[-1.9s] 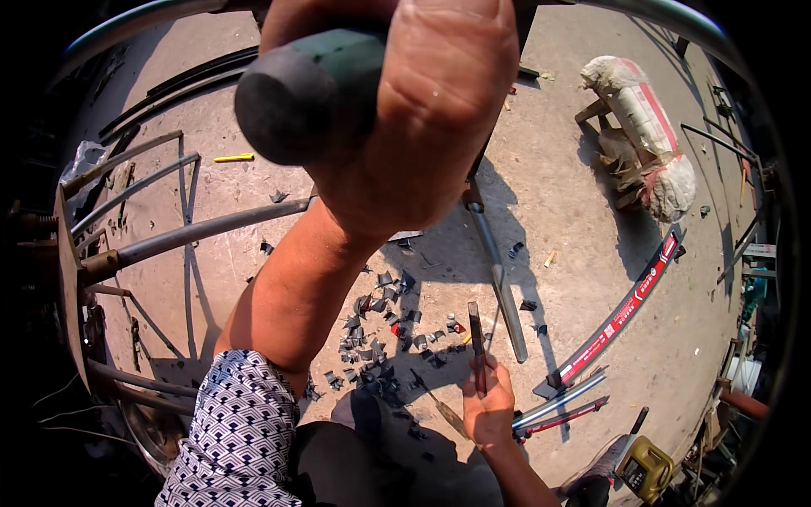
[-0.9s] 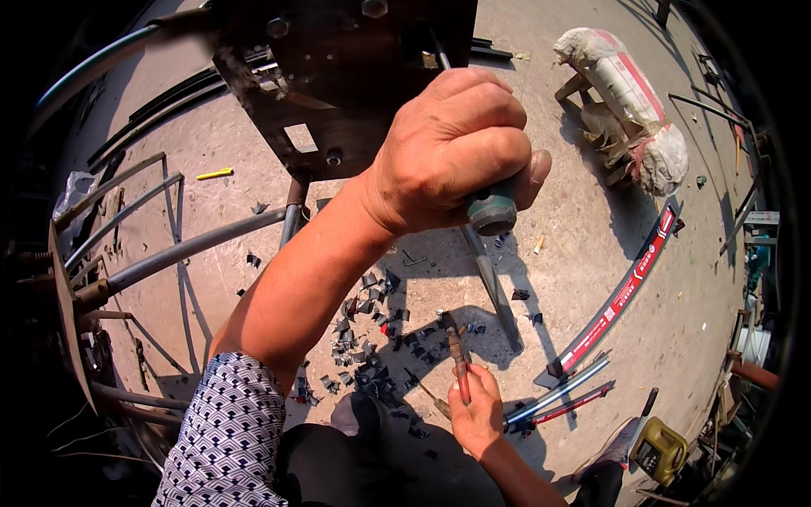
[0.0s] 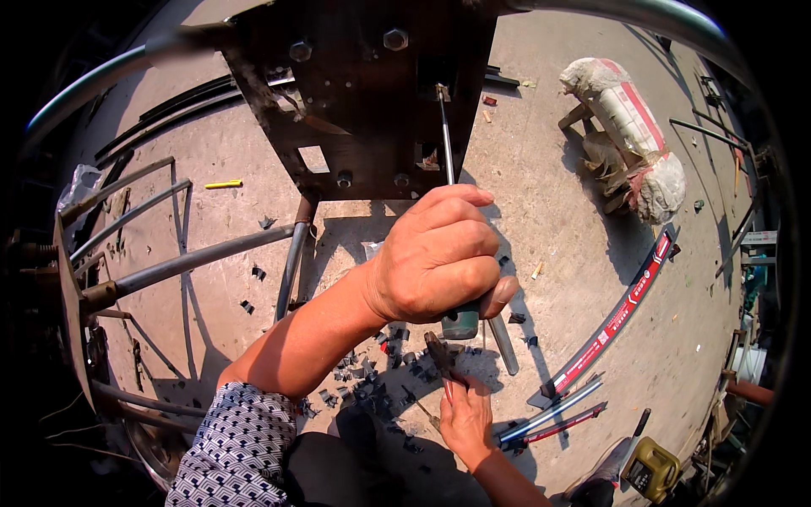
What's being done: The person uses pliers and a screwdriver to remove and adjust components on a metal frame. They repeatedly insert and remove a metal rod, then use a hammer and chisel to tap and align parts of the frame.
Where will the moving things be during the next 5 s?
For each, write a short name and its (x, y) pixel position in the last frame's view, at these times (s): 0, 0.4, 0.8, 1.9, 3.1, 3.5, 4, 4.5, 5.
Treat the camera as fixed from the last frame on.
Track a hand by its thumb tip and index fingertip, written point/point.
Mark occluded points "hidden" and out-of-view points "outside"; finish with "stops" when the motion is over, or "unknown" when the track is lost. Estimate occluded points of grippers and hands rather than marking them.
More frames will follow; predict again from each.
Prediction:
green-handled screwdriver: (460, 314) (416, 372) (397, 369) (425, 359) (544, 197) (570, 177) (582, 173) (591, 170) (596, 161)
red-handled pliers: (442, 363) (446, 379) (437, 365) (442, 381) (443, 365) (447, 370) (489, 365) (547, 356) (665, 267)
left hand: (509, 271)/(487, 271) (467, 343)/(451, 339) (442, 350)/(428, 343) (465, 340)/(448, 333) (568, 164)/(544, 159) (588, 140)/(560, 135) (599, 144)/(572, 145) (599, 150)/(577, 142) (611, 157)/(584, 138)
right hand: (447, 401)/(451, 380) (447, 401)/(449, 383) (439, 406)/(446, 379) (441, 408)/(448, 377) (447, 401)/(449, 381) (449, 407)/(453, 388) (478, 406)/(482, 390) (512, 397)/(524, 381) (594, 311)/(642, 264)

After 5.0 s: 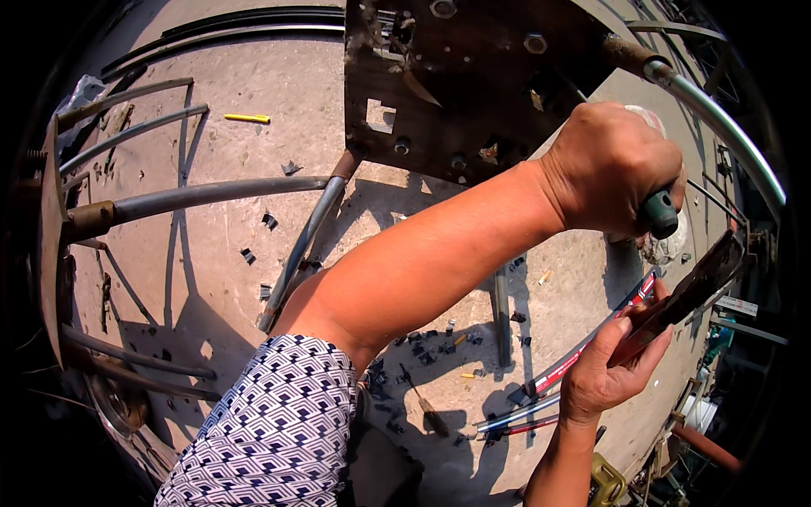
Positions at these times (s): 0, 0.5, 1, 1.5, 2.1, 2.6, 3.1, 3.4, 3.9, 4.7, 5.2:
green-handled screwdriver: (658, 210) (663, 210) (656, 205) (673, 234) (696, 195) (692, 192) (692, 185) (694, 182) (653, 222) (569, 256) (600, 228)
red-handled pliers: (678, 302) (698, 273) (676, 236) (702, 279) (713, 326) (700, 251) (705, 221) (707, 219) (684, 260) (521, 353) (529, 353)
left hand: (666, 210)/(657, 191) (659, 199)/(658, 188) (656, 200)/(654, 185) (664, 208)/(662, 200) (677, 176)/(672, 161) (683, 174)/(669, 158) (684, 176)/(669, 155) (687, 174)/(666, 152) (648, 205)/(643, 194) (601, 225)/(585, 225) (624, 196)/(606, 201)
right hand: (619, 323)/(661, 295) (644, 265)/(671, 259) (627, 256)/(655, 246) (635, 278)/(661, 270) (663, 276)/(688, 266) (650, 256)/(672, 249) (659, 246)/(682, 240) (656, 242)/(681, 235) (621, 283)/(644, 264) (489, 378)/(508, 362) (493, 377)/(513, 361)

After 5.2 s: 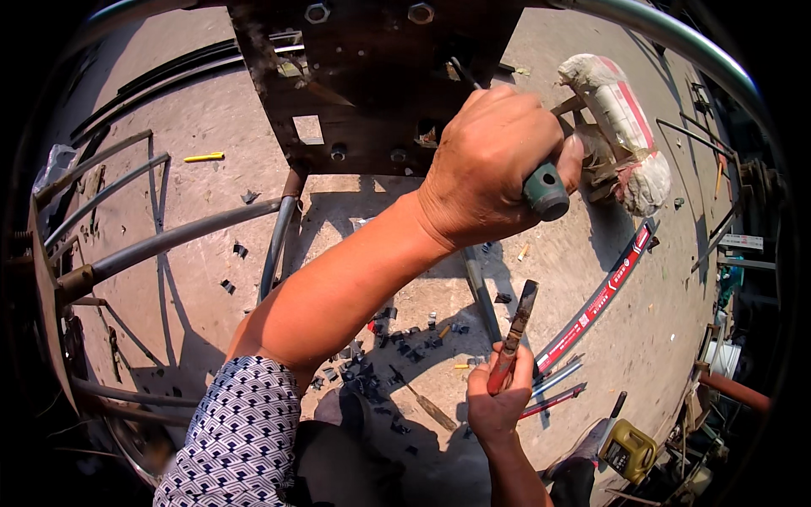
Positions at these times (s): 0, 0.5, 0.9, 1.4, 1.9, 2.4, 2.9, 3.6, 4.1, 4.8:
green-handled screwdriver: (544, 189) (531, 209) (552, 181) (510, 193) (469, 91) (488, 186) (451, 206) (441, 198) (471, 215) (469, 139)
red-handled pliers: (513, 336) (556, 331) (569, 232) (572, 322) (514, 224) (492, 238) (518, 263) (446, 352) (443, 357) (461, 348)
left hand: (566, 147)/(542, 158) (551, 163)/(533, 175) (570, 145)/(548, 153) (539, 150)/(522, 164) (529, 166)/(511, 178) (521, 165)/(501, 169) (498, 177)/(480, 179) (480, 215)/(464, 167) (502, 224)/(492, 192) (490, 187)/(460, 115)
right hand: (479, 367)/(498, 346) (509, 352)/(532, 329) (536, 260)/(562, 241) (491, 260)/(536, 265) (480, 254)/(530, 242) (478, 246)/(519, 237) (477, 289)/(516, 273) (438, 379)/(454, 365) (438, 378)/(455, 365) (497, 120)/(454, 161)

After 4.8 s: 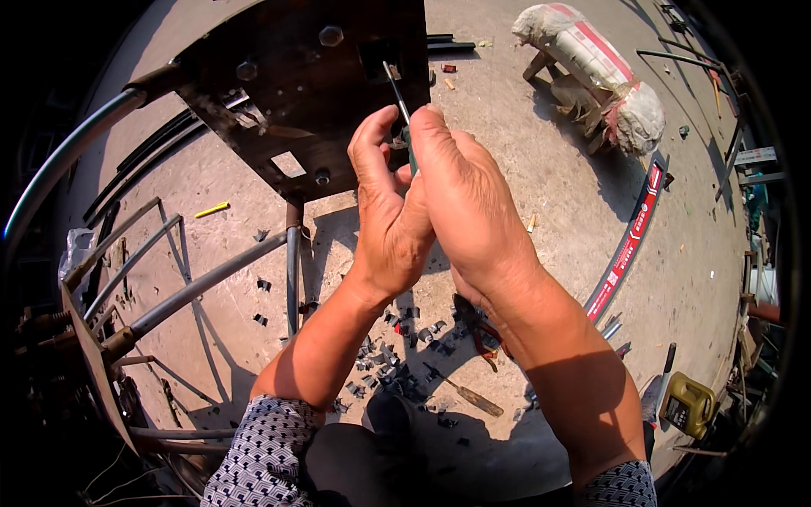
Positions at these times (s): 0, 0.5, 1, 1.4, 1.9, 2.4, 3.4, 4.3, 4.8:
green-handled screwdriver: (409, 137) (397, 145) (407, 141) (398, 144) (398, 138) (407, 148) (425, 146) (409, 136) (419, 147)
left hand: (441, 175)/(400, 115) (422, 199)/(411, 142) (439, 162)/(426, 132) (424, 194)/(415, 143) (424, 191)/(416, 142) (432, 196)/(417, 146) (454, 204)/(439, 160) (425, 152)/(432, 138) (427, 167)/(441, 148)
right hand: (423, 112)/(405, 161) (391, 160)/(380, 186) (405, 151)/(397, 166) (392, 160)/(378, 178) (395, 150)/(381, 179) (401, 157)/(387, 184) (430, 158)/(414, 184) (414, 131)/(396, 146) (425, 150)/(408, 164)

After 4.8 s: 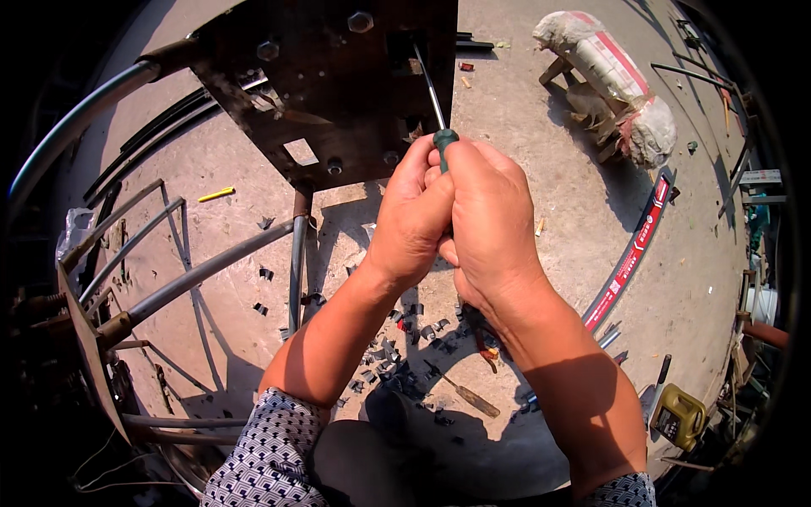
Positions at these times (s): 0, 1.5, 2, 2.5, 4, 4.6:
green-handled screwdriver: (446, 142) (455, 150) (457, 148) (463, 189) (502, 368) (502, 368)
left hand: (453, 164)/(465, 145) (447, 263)/(461, 269) (448, 264)/(459, 270) (412, 241)/(431, 246) unknown
right hand: (453, 146)/(434, 158) (455, 158)/(450, 166) (459, 156)/(447, 174) (471, 197)/(458, 206) (511, 355)/(520, 347) (491, 263)/(503, 248)

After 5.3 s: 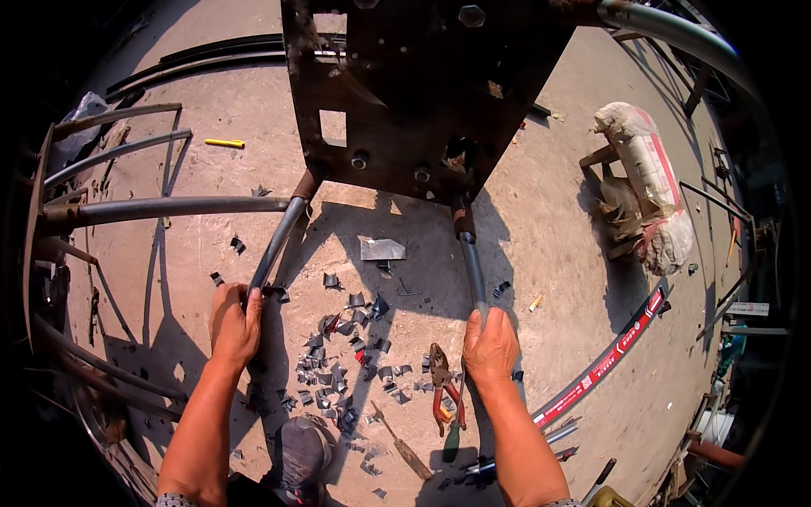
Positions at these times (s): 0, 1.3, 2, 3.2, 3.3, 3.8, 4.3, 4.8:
left hand: (254, 291)/(244, 291) (258, 297)/(251, 306) stops

